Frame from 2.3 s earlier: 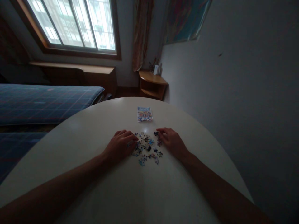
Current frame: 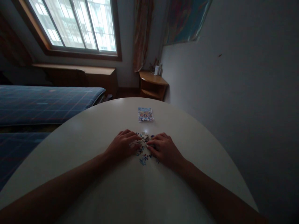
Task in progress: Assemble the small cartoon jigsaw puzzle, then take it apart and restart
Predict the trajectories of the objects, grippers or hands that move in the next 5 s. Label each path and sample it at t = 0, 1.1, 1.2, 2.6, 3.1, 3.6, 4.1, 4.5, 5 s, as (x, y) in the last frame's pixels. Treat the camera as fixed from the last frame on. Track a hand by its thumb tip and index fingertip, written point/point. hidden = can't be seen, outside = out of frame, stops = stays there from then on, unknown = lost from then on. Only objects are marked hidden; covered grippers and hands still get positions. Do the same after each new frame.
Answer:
left hand: (139, 144)/(141, 141) (140, 143)/(141, 143) (140, 142)/(141, 143) (140, 153)/(140, 151) (139, 148)/(138, 150) (138, 145)/(141, 144) stops
right hand: (148, 147)/(146, 144) (161, 133)/(160, 132) (164, 131)/(162, 130) (167, 134)/(165, 134) (148, 147)/(143, 137) (163, 137)/(157, 130) (164, 133)/(162, 133) (165, 131)/(164, 131) (149, 141)/(149, 137)

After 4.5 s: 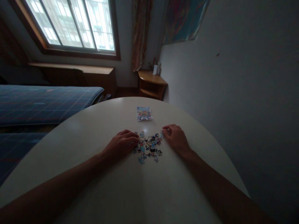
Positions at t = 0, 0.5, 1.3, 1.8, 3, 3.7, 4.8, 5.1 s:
left hand: (138, 143)/(141, 143) (138, 144)/(140, 145) (138, 144)/(139, 146) (136, 140)/(137, 141) (131, 136)/(131, 135) stops
right hand: (164, 130)/(163, 130) (148, 140)/(148, 137) (157, 132)/(156, 131) (160, 130)/(159, 130) (158, 137)/(157, 136) (154, 142)/(152, 137) (155, 154)/(153, 149) (158, 151)/(157, 148)

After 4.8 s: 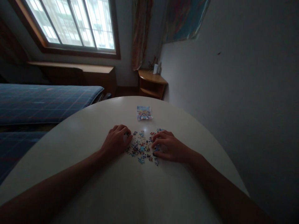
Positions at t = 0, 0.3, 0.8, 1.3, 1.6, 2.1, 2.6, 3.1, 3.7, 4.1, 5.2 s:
left hand: (131, 136)/(130, 135) (130, 136)/(130, 135) (131, 136)/(130, 135) (131, 136)/(131, 136) (129, 133)/(130, 134) (131, 137)/(132, 136) (132, 138)/(132, 137) (133, 137)/(133, 137) (133, 135)/(132, 137) (132, 136)/(132, 137) (132, 144)/(133, 144)
right hand: (155, 154)/(153, 149) (158, 151)/(157, 148) (158, 150)/(156, 146) (157, 148)/(157, 147) (154, 148)/(155, 149) (147, 155)/(142, 143) (150, 146)/(148, 144) (151, 146)/(146, 141) (151, 147)/(145, 144) (152, 143)/(149, 141) (147, 148)/(146, 147)

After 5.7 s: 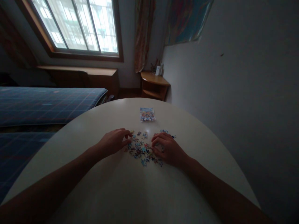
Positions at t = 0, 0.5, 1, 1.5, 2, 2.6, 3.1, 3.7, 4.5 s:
pile of small jigsaw puzzle pieces: (143, 149) (144, 149) (142, 149) (148, 150) (148, 150) (148, 151) (147, 150) (147, 151) (150, 151)
left hand: (131, 140)/(130, 139) (131, 140)/(130, 138) (130, 145)/(132, 146) (132, 150)/(133, 148) (132, 153)/(133, 152) (135, 145)/(137, 147) (137, 141)/(138, 141) (134, 138)/(136, 137) (139, 142)/(145, 138)
right hand: (152, 148)/(153, 148) (153, 146)/(153, 146) (149, 156)/(148, 154) (159, 139)/(157, 135) (158, 140)/(157, 138) (158, 139)/(157, 139) (157, 138)/(156, 136) (144, 138)/(143, 135) (152, 131)/(151, 130)

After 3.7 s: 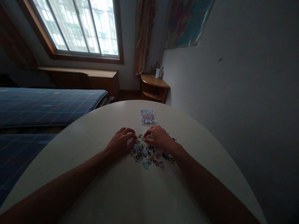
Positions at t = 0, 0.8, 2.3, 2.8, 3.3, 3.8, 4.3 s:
left hand: (135, 140)/(137, 139) (140, 145)/(146, 140) (137, 139)/(139, 138) (131, 135)/(132, 133) (132, 135)/(135, 131) (137, 145)/(137, 130) (136, 144)/(137, 130)
right hand: (145, 140)/(144, 137) (153, 133)/(152, 132) (159, 146)/(155, 145) (163, 142)/(159, 138) (157, 140)/(156, 136) (143, 144)/(145, 142) (143, 145)/(147, 142)

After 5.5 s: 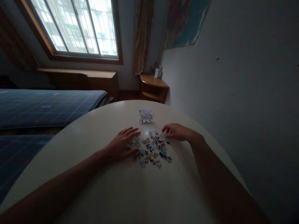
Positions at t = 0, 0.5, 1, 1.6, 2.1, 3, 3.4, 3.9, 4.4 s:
pile of small jigsaw puzzle pieces: (150, 149) (152, 149) (150, 147) (143, 144) (144, 143) (136, 144) (131, 134) (139, 135) (140, 137)
left hand: (138, 151)/(141, 134) (142, 153)/(145, 136) (144, 160)/(145, 136) (141, 143)/(141, 130) (143, 151)/(142, 130) (136, 134)/(138, 127) (124, 123)/(129, 120) (141, 141)/(142, 131) (133, 135)/(137, 128)
right hand: (166, 137)/(162, 134) (161, 148)/(160, 131) (153, 167)/(155, 132) (137, 155)/(139, 131) (150, 132)/(144, 128) (127, 155)/(134, 130) (124, 143)/(128, 127) (144, 142)/(144, 130) (142, 144)/(140, 132)

